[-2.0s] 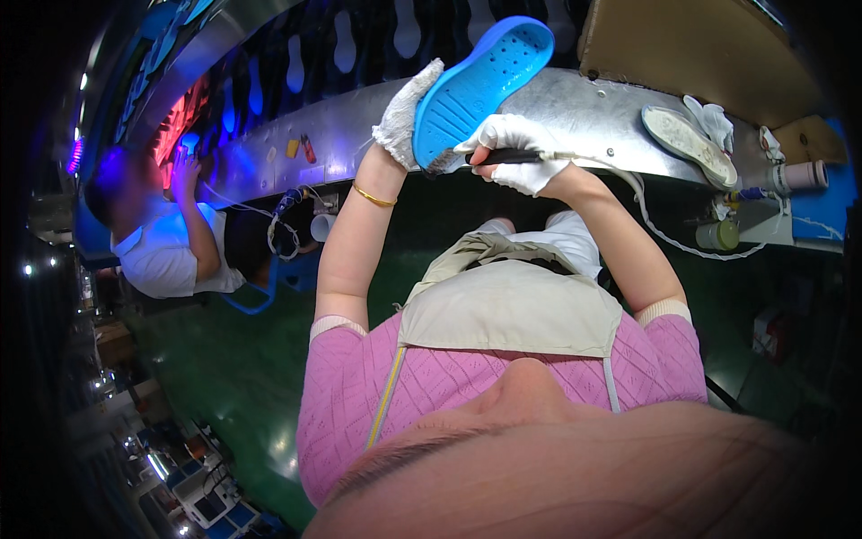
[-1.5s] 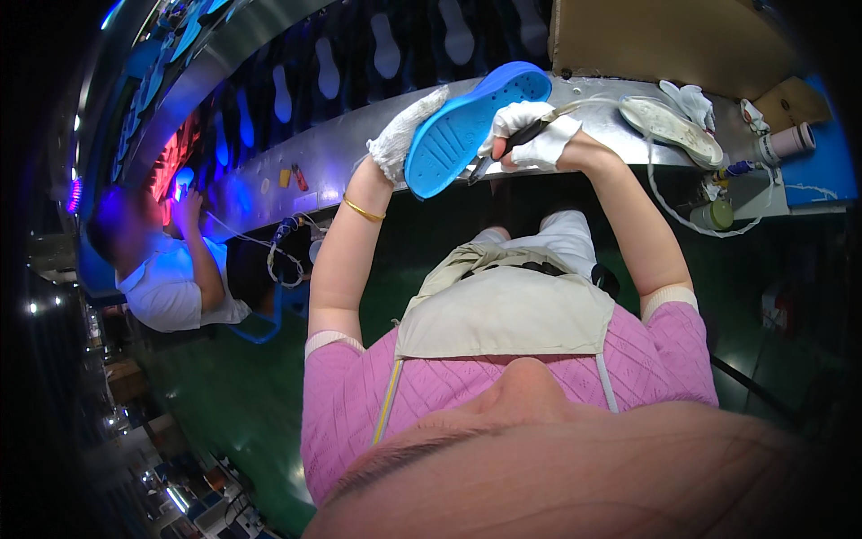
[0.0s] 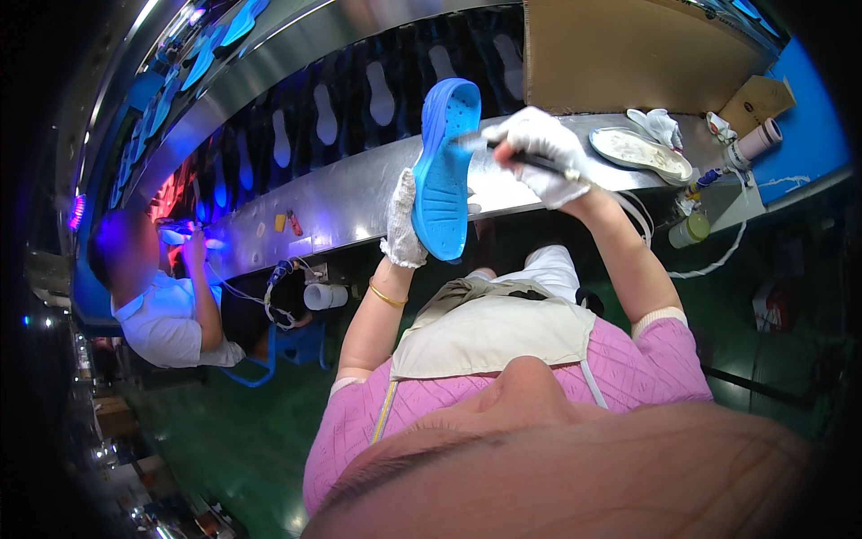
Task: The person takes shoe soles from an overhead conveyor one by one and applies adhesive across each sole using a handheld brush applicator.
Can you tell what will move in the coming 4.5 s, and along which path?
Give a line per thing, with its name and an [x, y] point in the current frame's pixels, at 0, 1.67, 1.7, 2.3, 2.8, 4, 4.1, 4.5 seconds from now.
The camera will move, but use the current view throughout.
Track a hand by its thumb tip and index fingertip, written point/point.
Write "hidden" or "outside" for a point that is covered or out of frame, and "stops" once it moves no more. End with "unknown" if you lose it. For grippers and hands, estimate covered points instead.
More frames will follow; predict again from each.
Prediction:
blue shoe sole: [444, 168] outside outside outside hidden hidden hidden hidden
blue shoe sole: hidden [240, 29] [233, 30] [393, 263] [440, 226] [414, 205] [401, 196] [352, 180]
black-handled glue brush with hose: [523, 156] [524, 166] [522, 162] [524, 174] [463, 171] [479, 218] [467, 216] [447, 220]
left hand: [396, 173]/[448, 165] [256, 34]/[240, 32] [256, 35]/[240, 33] [319, 159]/[359, 184] [369, 203]/[420, 174] [369, 210]/[433, 188] [359, 206]/[421, 176] [317, 208]/[371, 148]
right hand: [510, 157]/[507, 153] [513, 161]/[514, 147] [512, 162]/[513, 147] [508, 177]/[515, 163] [442, 181]/[448, 165] [460, 230]/[461, 220] [450, 228]/[450, 217] [435, 226]/[433, 221]

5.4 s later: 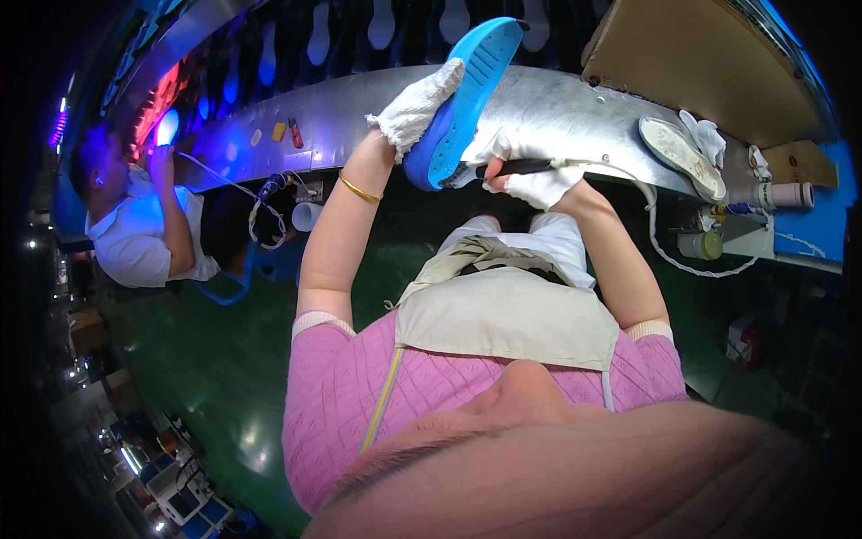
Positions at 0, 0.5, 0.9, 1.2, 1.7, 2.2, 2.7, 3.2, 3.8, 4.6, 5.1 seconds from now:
blue shoe sole: [462, 105] [465, 106] [425, 114] [491, 150] [468, 145] [464, 116] [505, 98] [513, 80] [507, 76] [510, 63] [534, 96]
black-handled glue brush with hose: [509, 168] [529, 139] [547, 137] [564, 124] [509, 167] [534, 164] [580, 175] [551, 212] [559, 190] [547, 162] [556, 150]
left hand: [456, 66]/[476, 87] [461, 69]/[471, 84] [381, 82]/[436, 81] [461, 129]/[502, 119] [423, 115]/[468, 106] [414, 85]/[478, 76] [431, 109]/[521, 97] [438, 102]/[520, 75] [435, 71]/[525, 66] [448, 49]/[519, 59] [506, 56]/[530, 79]
right hand: [495, 179]/[494, 171] [519, 154]/[519, 147] [525, 146]/[533, 132] [534, 120]/[547, 111] [490, 169]/[492, 151] [506, 172]/[508, 163] [556, 177]/[561, 171] [529, 208]/[534, 200] [534, 187]/[533, 182] [522, 173]/[526, 160] [538, 167]/[540, 154]

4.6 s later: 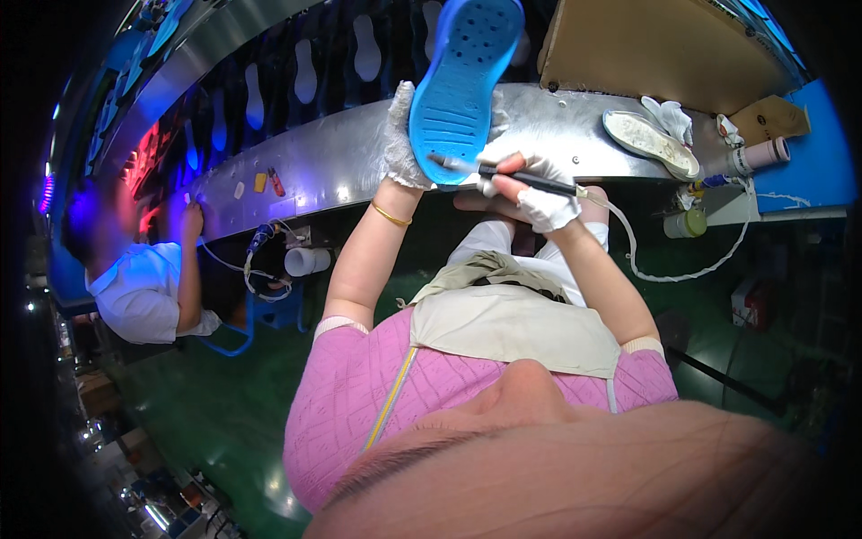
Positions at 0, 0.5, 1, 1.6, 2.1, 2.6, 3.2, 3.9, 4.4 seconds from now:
blue shoe sole: [462, 86] [490, 114] [503, 125] [497, 138] [490, 137] [495, 138] [482, 128] stops
black-handled glue brush with hose: [512, 175] [519, 162] [549, 153] [584, 114] [592, 131] [601, 134] [584, 165] [582, 131] [584, 124]
left hand: [402, 84]/[471, 81] [458, 80]/[485, 97] [485, 88]/[505, 112] [458, 118]/[516, 128] [454, 126]/[511, 129] [456, 129]/[514, 133] [442, 119]/[495, 124] [431, 122]/[496, 118] [435, 128]/[493, 125]
right hand: [490, 190]/[492, 177] [504, 181]/[504, 168] [541, 169]/[540, 161] [562, 121]/[569, 114] [572, 120]/[576, 119] [581, 122]/[588, 119] [569, 167]/[567, 161] [558, 126]/[565, 124] [566, 111]/[573, 110]

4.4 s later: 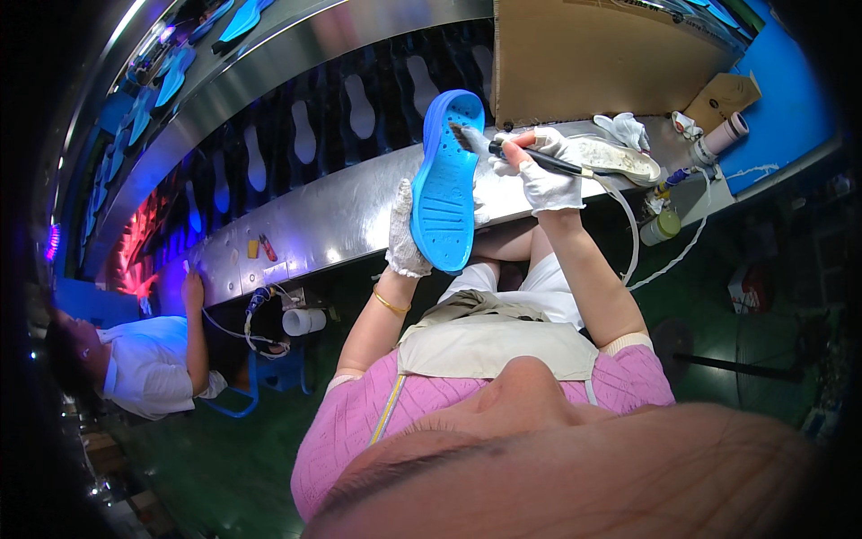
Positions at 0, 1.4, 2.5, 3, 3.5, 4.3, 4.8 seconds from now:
blue shoe sole: [447, 181] [444, 183] outside outside outside hidden hidden
blue shoe sole: [242, 20] [242, 20] [242, 20] [197, 37] [293, 321] [445, 230] [441, 241]
black-handled glue brush with hose: [525, 155] [519, 141] [536, 173] [515, 175] [520, 178] [485, 205] [489, 249]
left hand: [402, 183]/[453, 173] [394, 189]/[456, 176] outside [264, 28]/[255, 23] [286, 127]/[331, 144] [386, 186]/[441, 175] [380, 194]/[451, 187]
right hand: [507, 147]/[514, 144] [539, 134]/[534, 136] [514, 176]/[519, 164] [503, 181]/[509, 167] [506, 178]/[515, 165] [457, 216]/[462, 199] [471, 257]/[476, 245]

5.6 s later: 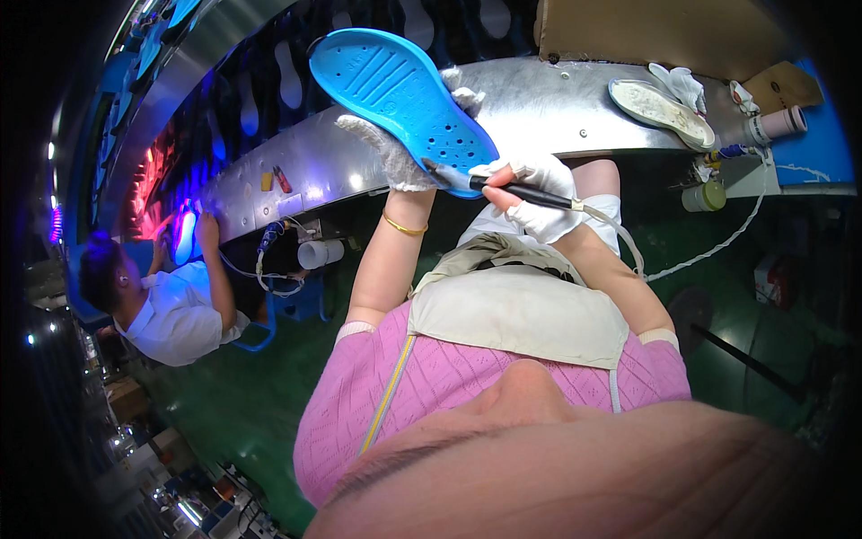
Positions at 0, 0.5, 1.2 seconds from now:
blue shoe sole: [404, 108] [414, 96] [468, 105]
black-handled glue brush with hose: [509, 189] [517, 165] [516, 171]
left hand: [341, 125]/[433, 65] [327, 125]/[443, 62] [459, 53]/[484, 79]
right hand: [496, 186]/[497, 179] [511, 169]/[514, 162] [508, 183]/[505, 178]

